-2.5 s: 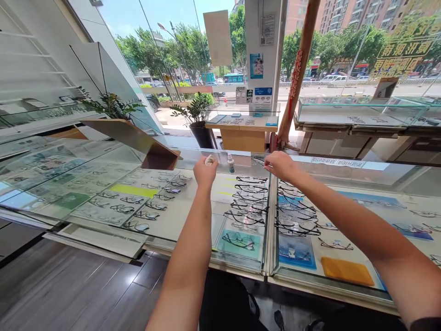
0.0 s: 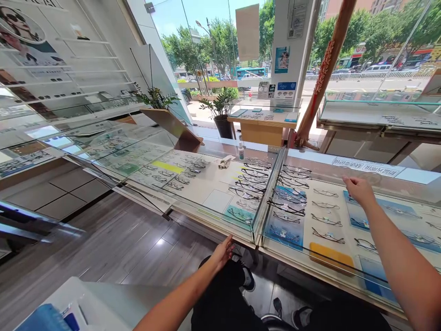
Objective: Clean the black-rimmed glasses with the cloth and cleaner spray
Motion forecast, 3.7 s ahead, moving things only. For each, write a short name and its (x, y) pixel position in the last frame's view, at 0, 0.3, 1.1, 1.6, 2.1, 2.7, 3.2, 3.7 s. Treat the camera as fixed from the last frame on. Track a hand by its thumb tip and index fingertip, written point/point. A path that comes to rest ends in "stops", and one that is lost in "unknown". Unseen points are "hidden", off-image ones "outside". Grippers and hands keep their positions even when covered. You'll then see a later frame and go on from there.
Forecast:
glass display case door: (210, 226) (203, 240) (183, 254) (198, 258) stops
black-rimmed glasses: (297, 171) (297, 171) (297, 171) (297, 171) (297, 171) (298, 165) (247, 219) (217, 223)
left hand: (235, 233)/(233, 239) (224, 253)/(222, 260) (207, 274)/(193, 290) (285, 179)/(281, 181) (293, 171)/(292, 170) (292, 165)/(295, 167) (238, 214)/(247, 220) (212, 218)/(218, 219)

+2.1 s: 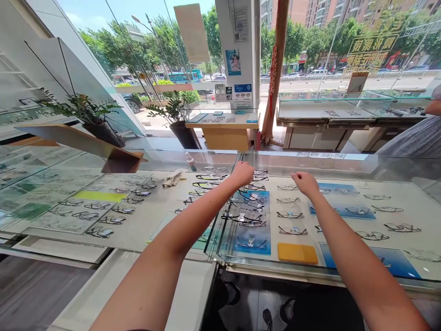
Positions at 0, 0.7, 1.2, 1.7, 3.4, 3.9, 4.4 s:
black-rimmed glasses: (256, 172) (256, 169) (182, 260) (170, 260) hidden hidden (202, 186)
left hand: (252, 176)/(251, 176) (249, 171)/(254, 172) (161, 263)/(182, 261) (161, 257)/(172, 253) unknown

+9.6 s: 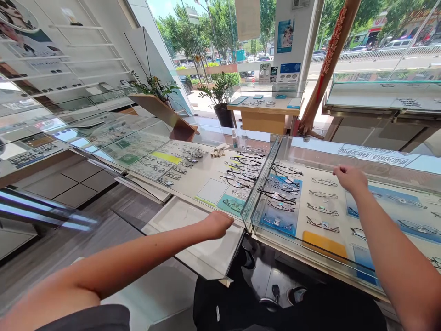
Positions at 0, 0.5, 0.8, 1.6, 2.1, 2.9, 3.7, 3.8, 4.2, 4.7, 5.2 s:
black-rimmed glasses: (287, 172) (287, 172) (289, 167) (240, 207) (218, 200) (229, 169) (229, 169) (229, 167) (229, 167) hidden hidden
left hand: (222, 231)/(227, 229) (281, 172)/(281, 174) (284, 168)/(283, 172) (227, 208)/(238, 208) (207, 210)/(214, 201) (225, 179)/(229, 175) (224, 179)/(224, 177) (222, 182)/(223, 182) (218, 222)/(212, 227) (277, 198)/(274, 195) (281, 185)/(281, 181)

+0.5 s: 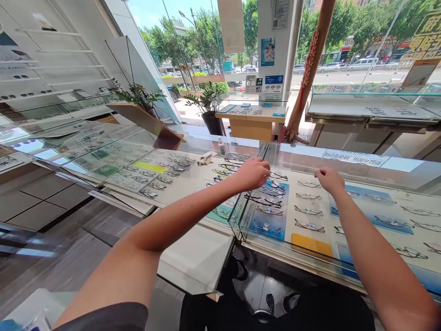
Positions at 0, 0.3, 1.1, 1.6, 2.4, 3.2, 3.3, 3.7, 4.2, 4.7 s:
black-rimmed glasses: (276, 177) (275, 172) (224, 214) (206, 209) (218, 177) (217, 176) (217, 174) (217, 174) hidden hidden
left hand: (267, 177)/(267, 179) (270, 173)/(270, 177) (211, 215)/(223, 215) (194, 220)/(202, 210) (214, 186)/(218, 183) (212, 187)/(213, 185) (211, 190)/(211, 190) (206, 232)/(200, 238) (263, 203)/(260, 200) (268, 190)/(268, 186)

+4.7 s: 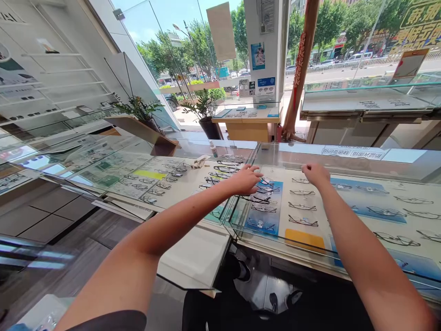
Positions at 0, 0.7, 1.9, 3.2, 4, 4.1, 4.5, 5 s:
black-rimmed glasses: (262, 187) (261, 181) (203, 215) (209, 189) (210, 190) (210, 191) (211, 191) (203, 196)
left hand: (257, 188)/(258, 185) (258, 177)/(257, 181) (196, 215)/(200, 217) (200, 193)/(206, 192) (203, 196)/(208, 193) (204, 196)/(208, 194) (204, 195)/(209, 194) (194, 192)/(196, 193)

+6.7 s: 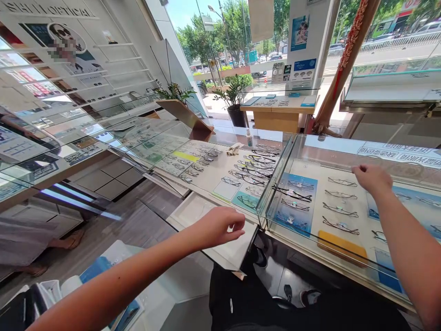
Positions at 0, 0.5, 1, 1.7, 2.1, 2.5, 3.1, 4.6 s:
black-rimmed glasses: (291, 193) (299, 192) (296, 197) (220, 218) (224, 194) (224, 191) (221, 189) hidden
left hand: (241, 232)/(236, 234) (299, 205)/(292, 193) (297, 216)/(293, 199) (218, 230)/(219, 223) (221, 203)/(222, 197) (223, 198)/(221, 195) (204, 229)/(205, 227) (255, 176)/(256, 176)

